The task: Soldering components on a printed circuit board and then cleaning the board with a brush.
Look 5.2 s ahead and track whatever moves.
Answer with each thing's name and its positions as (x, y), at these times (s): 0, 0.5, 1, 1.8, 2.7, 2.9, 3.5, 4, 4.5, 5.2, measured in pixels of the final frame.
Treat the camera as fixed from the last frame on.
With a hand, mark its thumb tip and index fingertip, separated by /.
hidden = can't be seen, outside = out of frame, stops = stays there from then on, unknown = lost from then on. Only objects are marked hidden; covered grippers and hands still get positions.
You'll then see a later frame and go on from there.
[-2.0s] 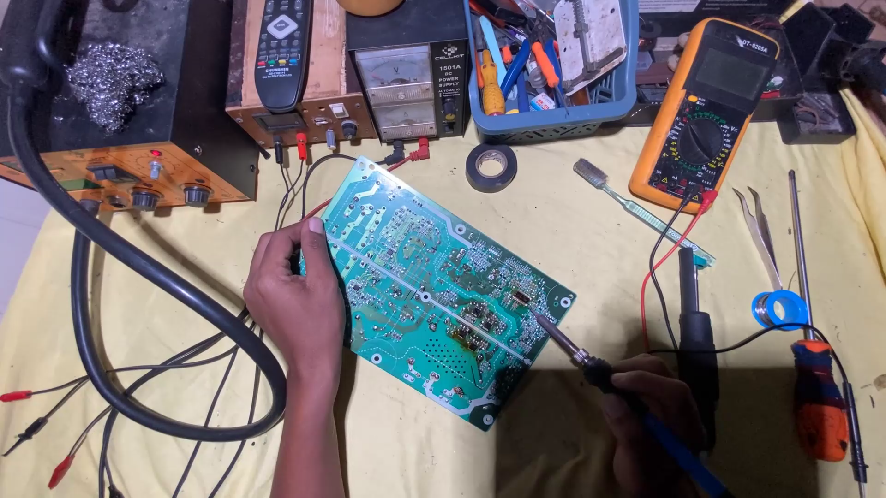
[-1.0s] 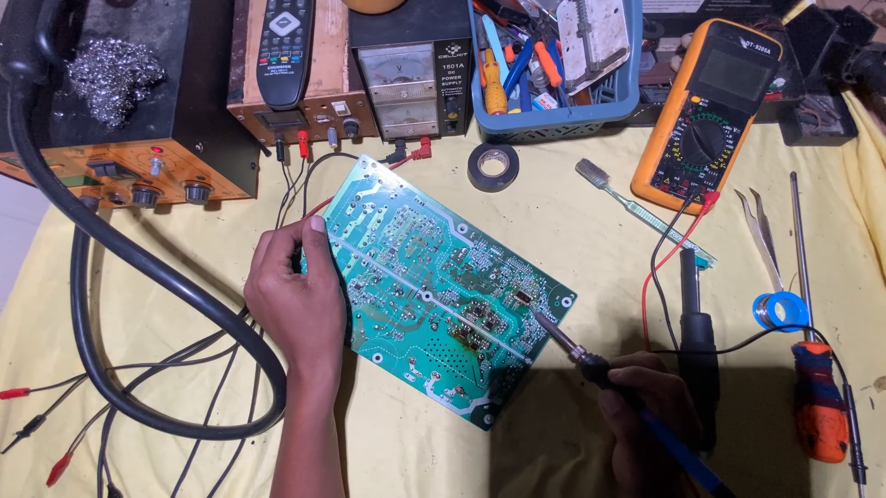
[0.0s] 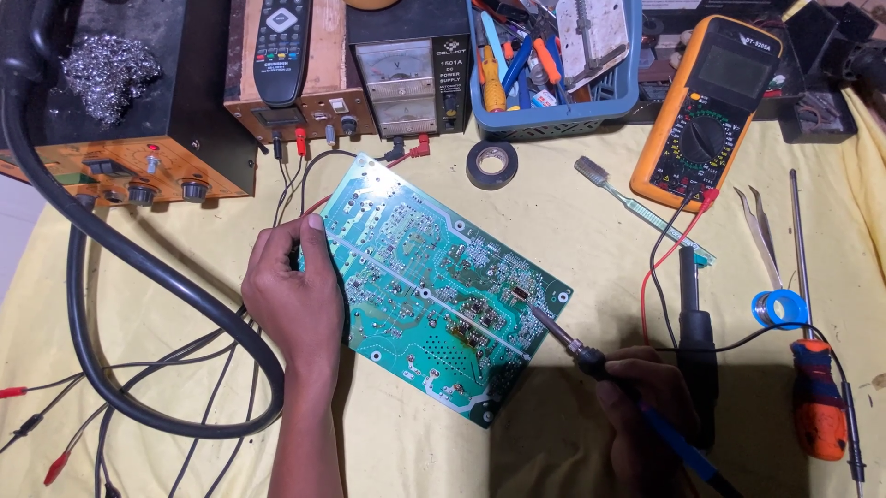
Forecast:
left hand: (306, 220)/(316, 218) (313, 220)/(321, 221) (317, 221)/(328, 225) (321, 224)/(333, 231) stops
right hand: (602, 384)/(610, 370) (599, 376)/(614, 364) (598, 373)/(613, 360) (595, 369)/(607, 356) (593, 366)/(600, 355) (595, 367)/(605, 355) (594, 368)/(604, 353) (594, 368)/(603, 356) (585, 370)/(595, 357) (582, 371)/(592, 356)

